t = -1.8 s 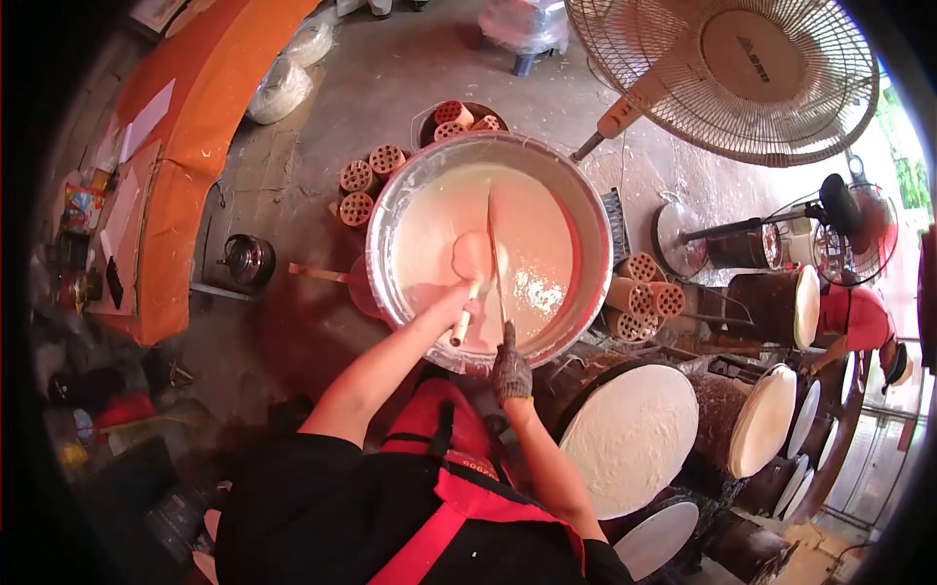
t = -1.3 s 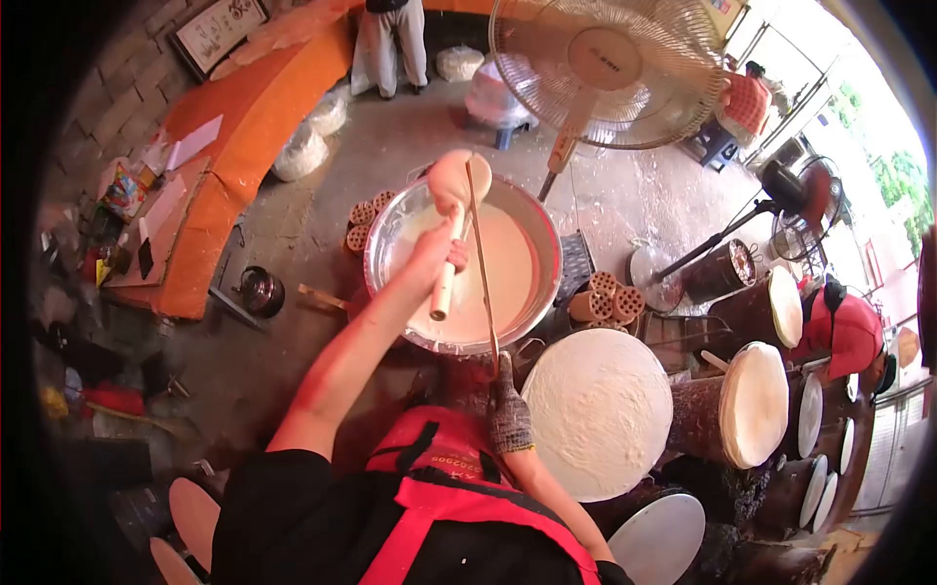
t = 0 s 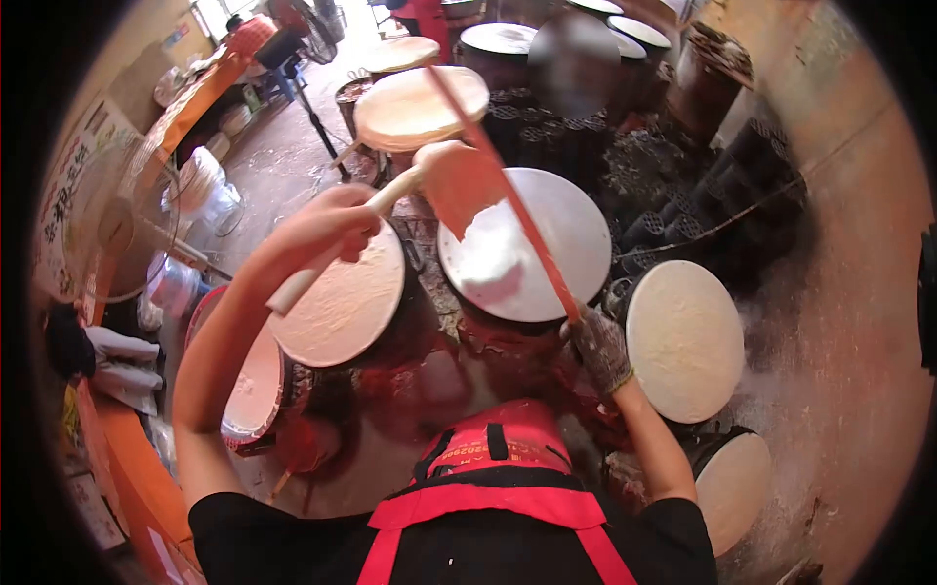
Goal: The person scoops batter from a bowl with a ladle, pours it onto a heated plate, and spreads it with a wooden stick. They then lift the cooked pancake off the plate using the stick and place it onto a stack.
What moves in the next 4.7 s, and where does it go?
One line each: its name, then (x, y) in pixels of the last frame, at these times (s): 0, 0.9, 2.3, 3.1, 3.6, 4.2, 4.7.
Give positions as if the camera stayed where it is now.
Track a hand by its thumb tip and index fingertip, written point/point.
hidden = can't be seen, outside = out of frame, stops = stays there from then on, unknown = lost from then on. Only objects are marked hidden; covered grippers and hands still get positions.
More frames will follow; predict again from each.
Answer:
metal ladle with white handle: (384, 200) (549, 154) (404, 353) (444, 384) (450, 403) (412, 362) (321, 426)
long flat wooden stick: (515, 205) (586, 261) (540, 266) (579, 232) (538, 234) (540, 304) (425, 258)
left hand: (380, 219)/(387, 219) (556, 154)/(560, 166) (430, 363)/(437, 361) (472, 383)/(473, 372) (479, 404)/(481, 396) (435, 384)/(442, 375) (342, 444)/(348, 434)
right hand: (571, 325)/(567, 302) (585, 286)/(587, 273) (561, 303)/(553, 281) (589, 260)/(586, 248) (572, 254)/(564, 249) (557, 342)/(555, 323) (418, 282)/(419, 288)

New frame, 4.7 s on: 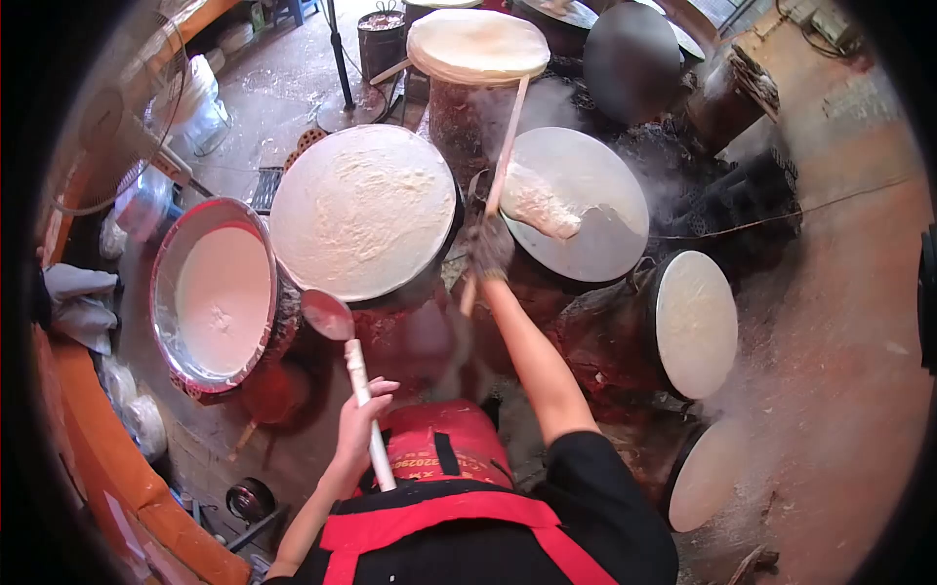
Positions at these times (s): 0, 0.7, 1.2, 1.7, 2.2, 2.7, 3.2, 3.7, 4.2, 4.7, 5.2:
metal ladle with white handle: (359, 377) (371, 378) (432, 367) (521, 348) (553, 335) (547, 330) (579, 270) (548, 297) (482, 329) (471, 352) (433, 409)
long flat wooden stick: (495, 195) (549, 263) (573, 274) (591, 285) (596, 264) (619, 265) (592, 293) (572, 295) (624, 272) (626, 285) (548, 258)
left hand: (388, 401)/(394, 387) (397, 406)/(405, 392) (457, 393)/(464, 379) (543, 371)/(546, 358) (576, 352)/(570, 352) (559, 333)/(553, 338) (589, 272)/(584, 272) (561, 293)/(559, 297) (496, 324)/(490, 329) (484, 346)/(484, 345) (436, 401)/(448, 392)
right hand: (482, 219)/(480, 226) (555, 269)/(540, 274) (574, 287)/(555, 294) (600, 305)/(587, 311) (609, 296)/(608, 274) (613, 302)/(616, 284) (588, 327)/(591, 313) (593, 358)/(598, 341) (644, 327)/(648, 306) (647, 322)/(632, 325) (600, 324)/(596, 290)

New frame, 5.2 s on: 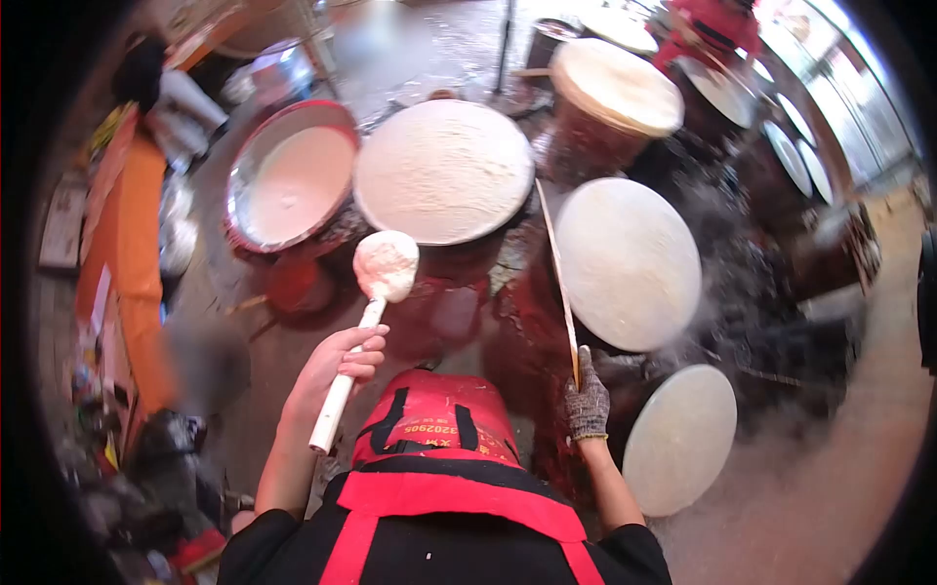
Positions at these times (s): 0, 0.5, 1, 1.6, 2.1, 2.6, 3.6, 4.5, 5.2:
metal ladle with white handle: (363, 333) (234, 287) (221, 244) (216, 243) (230, 231) (314, 111) (455, 150) (279, 205) (275, 255)
long flat wooden stick: (562, 292) (329, 191) (315, 147) (322, 204) (438, 7) (721, 72) (566, 180) (435, 210) (418, 183)
thin round pancake: (444, 171) (444, 171) (444, 171) (444, 171) (470, 90) (619, 48) (616, 83) stops
left hand: (369, 329)/(384, 330) (239, 278)/(246, 280) (223, 239)/(233, 238) (218, 240)/(227, 238) (234, 228)/(242, 227) (308, 116)/(324, 114) (447, 156)/(454, 153) (289, 209)/(283, 219) (289, 257)/(293, 259)
right hand: (574, 379)/(590, 346) (365, 230)/(375, 216) (357, 186)/(374, 177) (372, 212)/(377, 208) (437, 22)/(450, 24) (689, 90)/(690, 86) (549, 217)/(548, 215) (417, 233)/(432, 219) (414, 206)/(431, 191)

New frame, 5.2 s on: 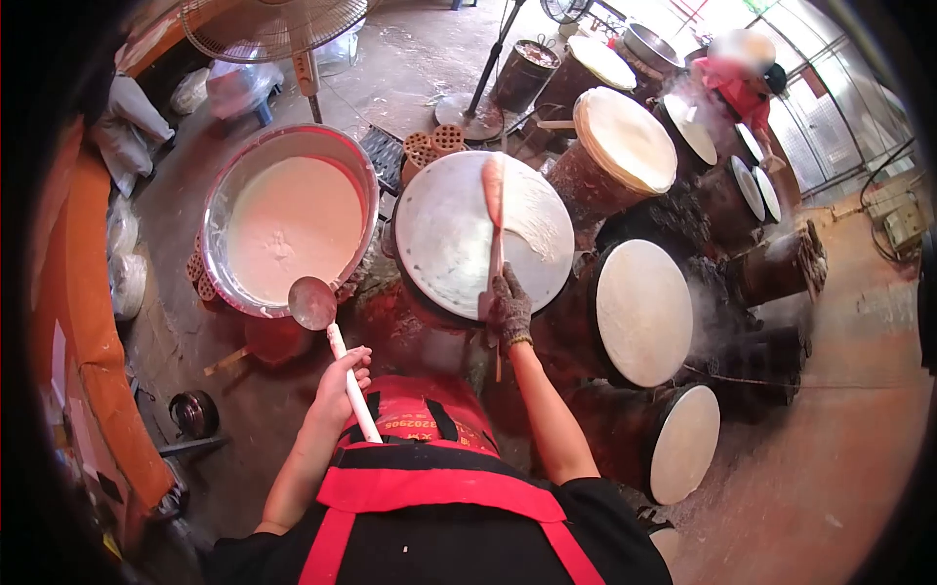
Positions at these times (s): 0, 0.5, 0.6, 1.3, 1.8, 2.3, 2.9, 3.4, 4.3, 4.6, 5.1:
metal ladle with white handle: (338, 348) (390, 369) (400, 374) (426, 403) (426, 428) (382, 369) (263, 422) (270, 425) (376, 418) (409, 414) (411, 397)
long flat wooden stick: (498, 260) (507, 251) (507, 263) (555, 246) (518, 250) (510, 282) (381, 226) (451, 319) (499, 327) (496, 326) (530, 302)
left hand: (360, 350)/(364, 351) (409, 362)/(410, 371) (416, 366)/(416, 378) (441, 386)/(437, 377) (443, 411)/(437, 403) (403, 366)/(407, 360) (278, 423)/(285, 411) (284, 425)/(293, 414) (395, 417)/(401, 404) (431, 412)/(435, 398) (436, 394)/(437, 389)
right hand: (499, 286)/(510, 269) (518, 276)/(519, 264) (524, 285)/(522, 269) (561, 262)/(553, 252) (554, 266)/(543, 257) (538, 329)/(536, 317) (368, 248)/(367, 251) (450, 331)/(435, 337) (512, 361)/(502, 365) (527, 358)/(520, 359) (541, 328)/(537, 315)

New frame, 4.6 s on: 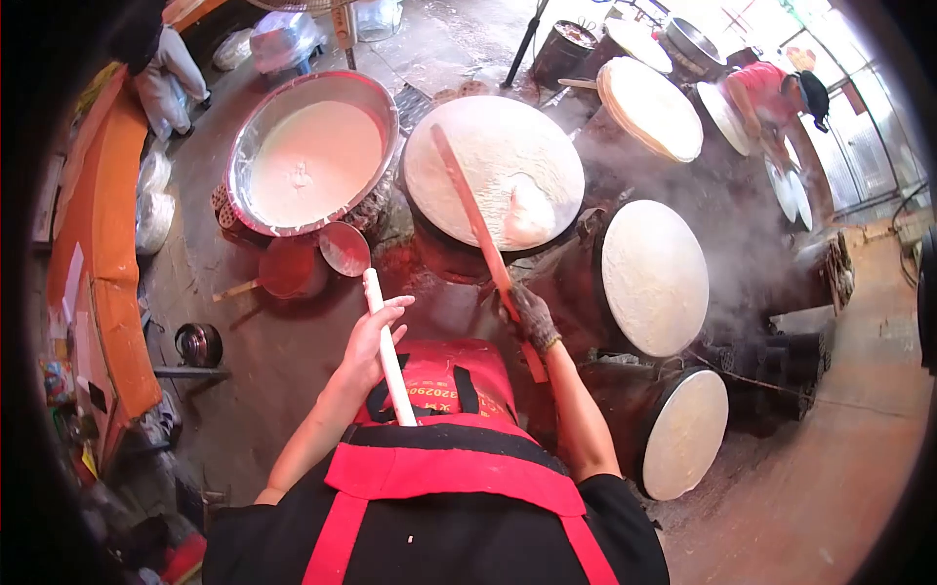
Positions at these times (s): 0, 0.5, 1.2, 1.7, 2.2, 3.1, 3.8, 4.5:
metal ladle with white handle: (376, 312) (380, 290) (396, 285) (446, 237) (389, 244) (483, 439) outside outside
long flat wooden stick: (490, 252) (527, 230) (548, 226) (527, 247) (501, 247) (528, 514) outside outside
left hand: (398, 311)/(407, 302) (405, 290)/(409, 288) (410, 293)/(410, 294) (457, 241)/(452, 239) (402, 244)/(398, 247) (463, 432)/(459, 431) outside outside
right hand: (519, 290)/(513, 292) (536, 257)/(535, 246) (535, 252)/(542, 240) (515, 299)/(520, 288) (497, 304)/(509, 289) (445, 513)/(447, 514) outside outside

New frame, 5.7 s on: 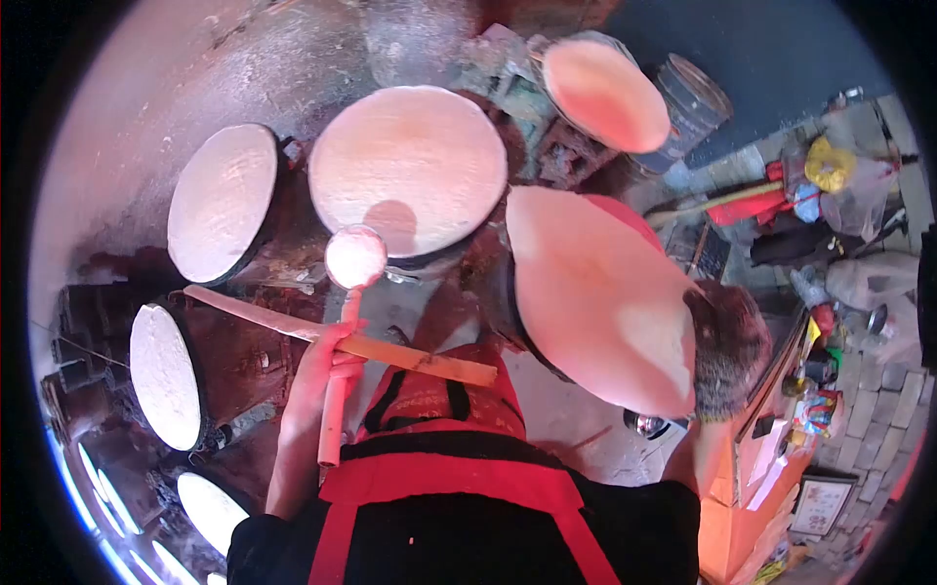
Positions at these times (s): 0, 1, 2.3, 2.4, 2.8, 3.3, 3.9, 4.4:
metal ladle with white handle: (347, 325) (227, 316) (295, 301) (321, 306) (380, 350) (389, 503) outside outside
long flat wooden stick: (340, 339) (228, 329) (292, 312) (321, 321) (386, 368) (398, 513) outside outside
thin round pancake: (603, 300) (393, 165) (653, 60) (677, 34) (627, 77) (639, 101) hidden hidden
thin round pancake: (407, 171) hidden (650, 64) (677, 40) (613, 88) hidden hidden hidden
left hand: (345, 326)/(360, 324) (222, 318)/(233, 307) (291, 297)/(303, 294) (313, 306)/(324, 298) (364, 360)/(381, 343) (385, 515)/(392, 504) outside outside
right hand: (703, 298)/(704, 290) (413, 92)/(415, 84) (706, 27)/(715, 27) (694, 37)/(699, 32) (599, 124)/(600, 120) (400, 324)/(388, 310) (424, 576)/(415, 579) outside

